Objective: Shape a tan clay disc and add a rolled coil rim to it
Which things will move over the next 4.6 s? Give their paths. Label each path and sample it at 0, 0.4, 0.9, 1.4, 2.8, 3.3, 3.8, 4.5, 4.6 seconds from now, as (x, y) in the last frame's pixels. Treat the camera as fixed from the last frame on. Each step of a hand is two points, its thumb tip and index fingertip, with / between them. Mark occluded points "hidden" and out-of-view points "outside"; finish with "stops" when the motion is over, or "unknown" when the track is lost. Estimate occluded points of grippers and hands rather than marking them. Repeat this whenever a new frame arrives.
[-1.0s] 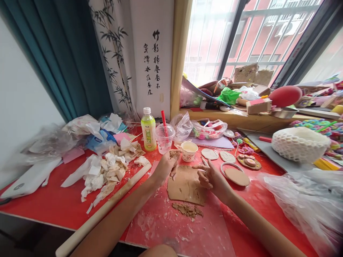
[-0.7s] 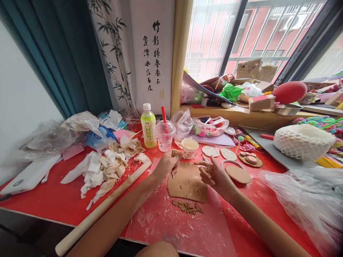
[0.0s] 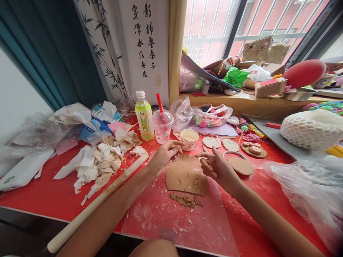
small piece of tan clay: (176, 148) (174, 148) (179, 153) (183, 150) (186, 157) (192, 164) (193, 172) (195, 169) (193, 168)
left hand: (184, 148)/(186, 145) (179, 146)/(184, 147) (187, 149)/(186, 153) (184, 147)/(191, 143) (188, 156)/(190, 153) (197, 177)/(192, 167) (193, 169)/(193, 172) (194, 169)/(190, 168) (194, 169)/(187, 169)
right hand: (209, 145)/(198, 157) (208, 146)/(198, 157) (207, 146)/(198, 158) (198, 155)/(187, 164) (197, 160)/(193, 170) (187, 174)/(193, 180) (193, 166)/(200, 183) (196, 163)/(186, 180) (189, 170)/(187, 180)

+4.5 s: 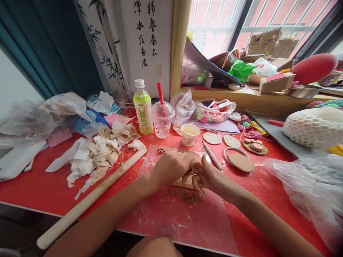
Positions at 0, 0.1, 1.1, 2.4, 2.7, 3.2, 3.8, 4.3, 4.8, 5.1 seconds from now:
small piece of tan clay: (195, 165) (193, 163) (184, 149) (179, 147) (179, 148) (188, 154) (188, 155) (187, 156) (190, 152) (183, 147)
left hand: (195, 165)/(190, 164) (194, 165)/(187, 164) (178, 152)/(189, 149) (186, 139)/(186, 146) (184, 146)/(189, 149) (195, 159)/(199, 153) (194, 165)/(197, 162) (186, 156)/(193, 157) (189, 153)/(198, 148) (186, 159)/(196, 150)
right hand: (197, 158)/(186, 176) (190, 165)/(186, 175) (198, 163)/(178, 166) (195, 157)/(185, 169) (196, 152)/(187, 165) (194, 156)/(186, 155) (191, 158)/(188, 166) (197, 155)/(197, 164) (206, 144)/(190, 152) (208, 145)/(182, 156)

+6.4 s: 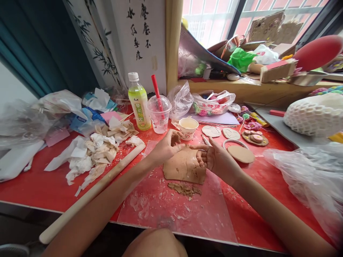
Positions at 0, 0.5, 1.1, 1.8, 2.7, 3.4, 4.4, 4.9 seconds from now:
small piece of tan clay: (175, 138) (174, 138) (175, 140) (178, 142) (176, 143) (180, 144) (177, 135) (173, 137)
left hand: (186, 144)/(182, 140) (174, 139)/(183, 136) (179, 135)/(182, 137) (184, 139)/(188, 143) (179, 140)/(187, 140) (181, 146)/(190, 141) (187, 141)/(184, 131) (178, 137)/(181, 139)

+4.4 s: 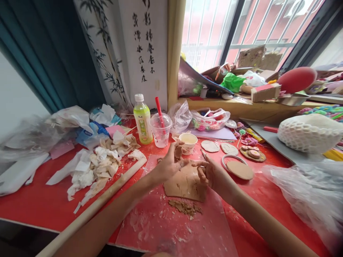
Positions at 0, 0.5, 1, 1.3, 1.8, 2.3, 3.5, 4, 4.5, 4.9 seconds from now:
small piece of tan clay: (178, 151) (174, 152) (177, 154) (172, 152) (175, 152) (177, 150) (174, 152) (176, 157) (176, 154) (179, 166)
left hand: (187, 157)/(185, 147) (179, 152)/(181, 154) (184, 152)/(186, 152) (177, 149)/(180, 151) (182, 149)/(181, 152) (187, 153)/(184, 150) (180, 149)/(183, 145) (179, 154)/(185, 155) (180, 150)/(180, 156) (184, 158)/(185, 165)
right hand: (202, 154)/(193, 166) (202, 154)/(193, 167) (198, 158)/(192, 168) stops

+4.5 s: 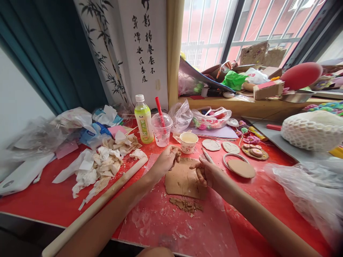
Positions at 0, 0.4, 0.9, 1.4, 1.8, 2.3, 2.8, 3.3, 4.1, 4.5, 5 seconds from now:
small piece of tan clay: (177, 153) (180, 165) (191, 164) (192, 166) (193, 167) (190, 164) (186, 162) (195, 168) (185, 165) (184, 164) (183, 162)
left hand: (180, 149)/(181, 155) (185, 157)/(186, 164) (199, 175)/(199, 155) (195, 175)/(194, 171) (183, 171)/(190, 172) (190, 167)/(192, 161) (192, 163)/(194, 163) (189, 173)/(198, 172) (190, 158)/(194, 160) (185, 169)/(185, 168) (184, 166)/(190, 160)
right hand: (198, 158)/(191, 168) (198, 158)/(191, 169) (195, 161)/(187, 167) (192, 167)/(188, 175) (194, 166)/(196, 180) (209, 153)/(179, 165) (215, 153)/(190, 150) (213, 150)/(193, 149) (192, 167)/(184, 160) (196, 161)/(189, 160) (192, 164)/(185, 164)

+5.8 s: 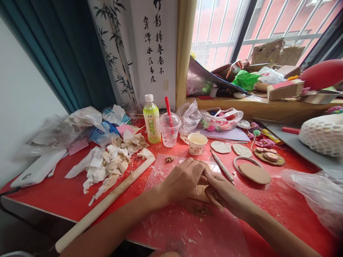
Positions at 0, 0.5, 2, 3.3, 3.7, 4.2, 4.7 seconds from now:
small piece of tan clay: hidden hidden hidden (202, 175) (196, 168) (189, 160) (183, 152)
left hand: (205, 176)/(203, 175) (207, 175)/(211, 162) (207, 180)/(207, 167) (200, 174)/(203, 173) (208, 179)/(209, 169) (204, 173)/(207, 164) (187, 151)/(191, 143)
right hand: (201, 170)/(193, 184) (205, 164)/(198, 172) (204, 166)/(194, 179) (205, 169)/(199, 185) (217, 159)/(189, 166) (206, 161)/(193, 160) (203, 165)/(193, 167)

